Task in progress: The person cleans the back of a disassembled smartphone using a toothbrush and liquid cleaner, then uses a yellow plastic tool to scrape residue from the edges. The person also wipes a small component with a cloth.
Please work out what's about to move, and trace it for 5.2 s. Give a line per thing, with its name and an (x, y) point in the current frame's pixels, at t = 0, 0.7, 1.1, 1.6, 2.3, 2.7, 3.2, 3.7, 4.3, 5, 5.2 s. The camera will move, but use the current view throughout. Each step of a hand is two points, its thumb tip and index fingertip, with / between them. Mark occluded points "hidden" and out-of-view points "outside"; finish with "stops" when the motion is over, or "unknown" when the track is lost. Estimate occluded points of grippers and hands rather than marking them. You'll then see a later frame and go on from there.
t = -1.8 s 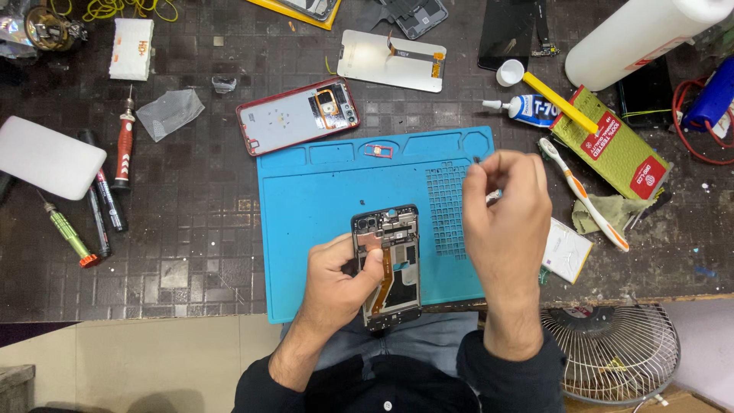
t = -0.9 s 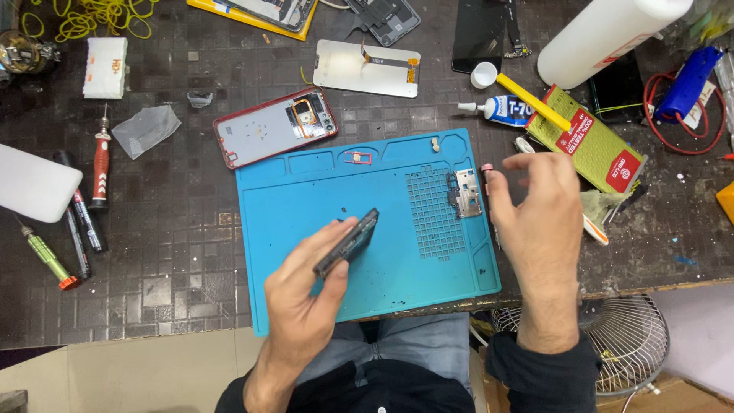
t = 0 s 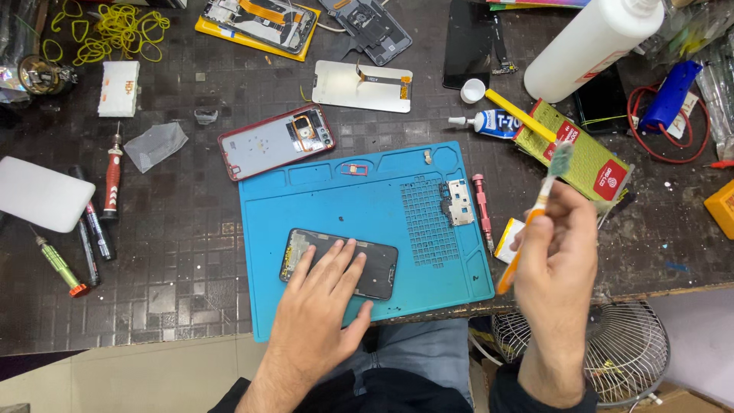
orange and white toothbrush: (536, 216) (406, 290) (410, 292) (406, 294) (413, 296) (415, 295) (416, 294) (415, 294) (413, 293) (410, 289) (408, 286)
white bottle of liquid cleaner: (588, 48) (588, 48) (572, 45) (540, 134) (564, 136) (570, 139) (589, 127) (561, 133) (576, 135) (585, 79) (583, 81)
left hand: (367, 303)/(360, 254) (402, 322)/(421, 306) (408, 324)/(424, 293) (409, 324)/(420, 289) (414, 330)/(424, 289) (416, 331)/(424, 288) (417, 331)/(425, 291) (416, 331)/(426, 291) (413, 330)/(422, 289) (410, 326)/(418, 285) (408, 322)/(418, 284)
right hand: (536, 222)/(549, 194) (550, 103)/(646, 56) (547, 73)/(608, 8) (465, 176)/(463, 177) (469, 192)/(477, 195) (483, 193)/(489, 198) (478, 200)/(493, 188) (475, 189)/(474, 188) (487, 201)/(490, 196) (535, 121)/(601, 69) (532, 117)/(579, 77)

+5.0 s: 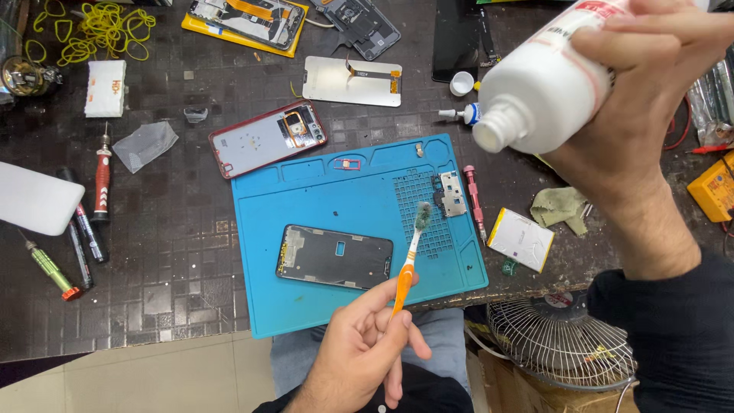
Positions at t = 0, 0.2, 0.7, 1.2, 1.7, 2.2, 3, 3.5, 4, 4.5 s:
black smartphone chassis: (334, 257) (334, 257) (334, 257) (334, 257) (334, 257) (334, 257) (334, 257) (334, 257) (358, 266) (357, 265)
orange and white toothbrush: (405, 281) (403, 278) (410, 282) (410, 285) (408, 286) (406, 285) (446, 305) (468, 299) (437, 309) (448, 294)
white bottle of liquid cleaner: (568, 69) (562, 70) (571, 115) (574, 124) (587, 97) (576, 34) (506, 53) stops
left hand: (405, 318)/(413, 279) (403, 315)/(412, 277) (411, 318)/(419, 278) (412, 323)/(419, 278) (409, 324)/(419, 282) (407, 322)/(417, 283) (437, 331)/(452, 336) (379, 312)/(379, 243) (403, 295)/(387, 235) (404, 297)/(387, 237)
right hand: (522, 113)/(583, 59) (519, 109)/(562, 67) (470, 182)/(476, 174) (484, 183)/(493, 176) (501, 154)/(515, 151) (559, 55)/(620, 5) (463, 320)/(430, 294) (463, 313)/(461, 275) (439, 331)/(427, 283) (445, 320)/(434, 271)

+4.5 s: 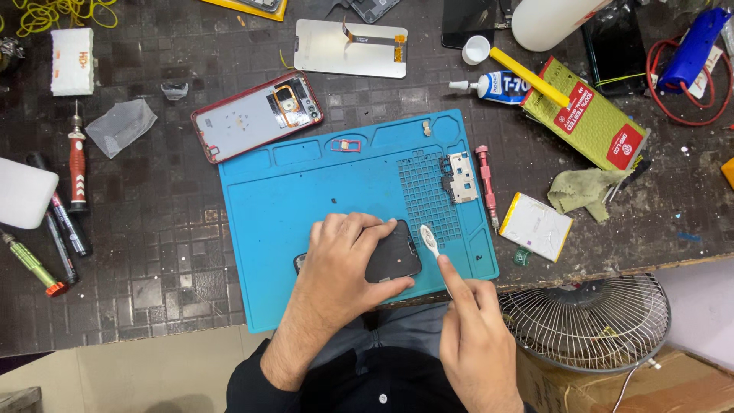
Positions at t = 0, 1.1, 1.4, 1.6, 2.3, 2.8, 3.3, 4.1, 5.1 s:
orange and white toothbrush: (455, 283) (439, 285) (457, 300) (443, 292) (446, 299) (464, 298) (447, 303) (446, 297) (444, 297)
right hand: (452, 310)/(441, 260) (443, 323)/(426, 258) (458, 336)/(443, 273) (446, 328)/(428, 261) (449, 332)/(428, 264) (466, 338)/(451, 272) (452, 332)/(425, 261) (453, 332)/(424, 260) (446, 325)/(426, 254)

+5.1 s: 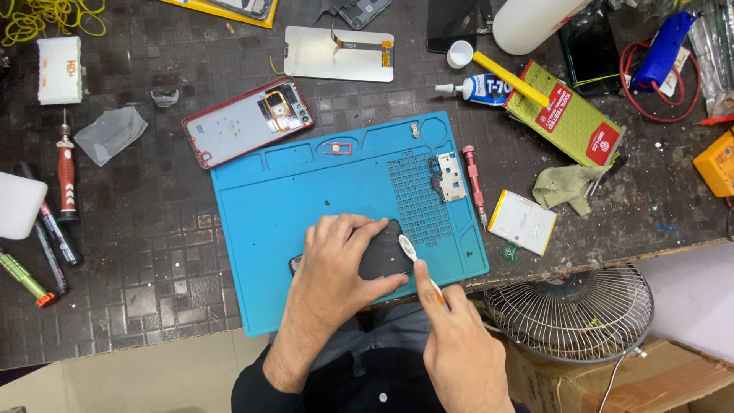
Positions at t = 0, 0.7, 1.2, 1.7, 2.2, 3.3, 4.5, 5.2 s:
orange and white toothbrush: (436, 291) (436, 285) (437, 287) (438, 289) (443, 288) (448, 284) (451, 292) (464, 288)
right hand: (439, 319)/(418, 250) (437, 317)/(418, 250) (439, 318)/(419, 250) (439, 318)/(418, 254) (450, 313)/(430, 252) (452, 319)/(425, 253) (457, 322)/(429, 255) (465, 312)/(450, 257)

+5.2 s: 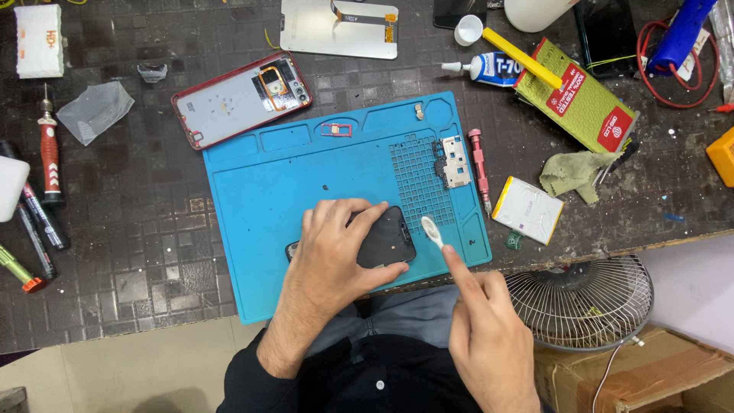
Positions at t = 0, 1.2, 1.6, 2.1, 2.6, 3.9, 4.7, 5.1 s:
black smartphone chassis: (352, 243) (331, 267) (334, 270) (337, 268) (361, 272) (334, 252) (378, 197) (372, 182)
orange and white toothbrush: (463, 275) (444, 253) (455, 277) (468, 279) (432, 251) (411, 237) (442, 236) (436, 239)
left hand: (403, 273)/(381, 208) (346, 292)/(345, 226) (341, 299)/(357, 232) (350, 297)/(356, 225) (393, 307)/(369, 222) (393, 259)/(360, 185) (408, 225)/(427, 200) (404, 208)/(419, 184)
right hand: (464, 300)/(450, 244) (448, 279)/(406, 253) (459, 304)/(416, 281) (459, 291)/(447, 254) (421, 274)/(442, 219) (405, 256)/(434, 205) (430, 250)/(454, 210) (426, 251)/(449, 212)

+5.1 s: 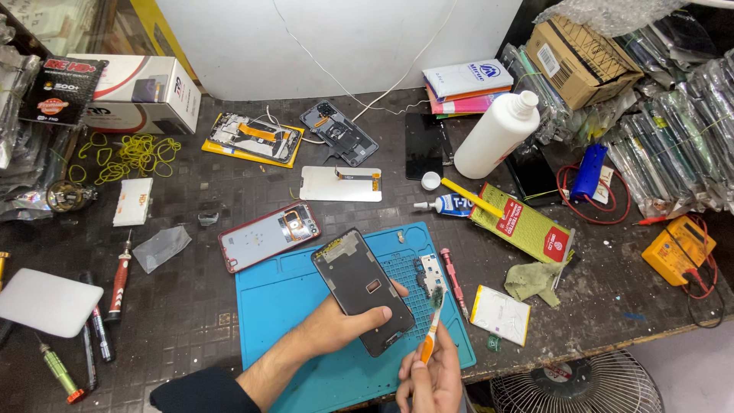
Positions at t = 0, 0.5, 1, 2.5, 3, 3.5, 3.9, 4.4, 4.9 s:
black smartphone chassis: (362, 291) (357, 289) (357, 291) (353, 295) (350, 297) (348, 296) (347, 294) (358, 302) (355, 299)
orange and white toothbrush: (428, 345) (429, 348) (421, 353) (434, 403) (421, 404) outside (417, 410) (433, 375) (432, 375)
left hand: (388, 312)/(401, 292) (379, 306)/(394, 287) (378, 307)/(394, 288) (375, 315)/(392, 297) (372, 319)/(391, 300) (373, 317)/(389, 298) (371, 316)/(388, 297) (377, 327)/(396, 310) (375, 324)/(396, 309)
right hand: (419, 358)/(438, 319) (422, 356)/(428, 333) (417, 359)/(416, 345) (424, 398)/(448, 368) (414, 400)/(418, 363) (406, 407)/(404, 369) (404, 411)/(398, 371) (425, 383)/(419, 343) (427, 399)/(419, 347)

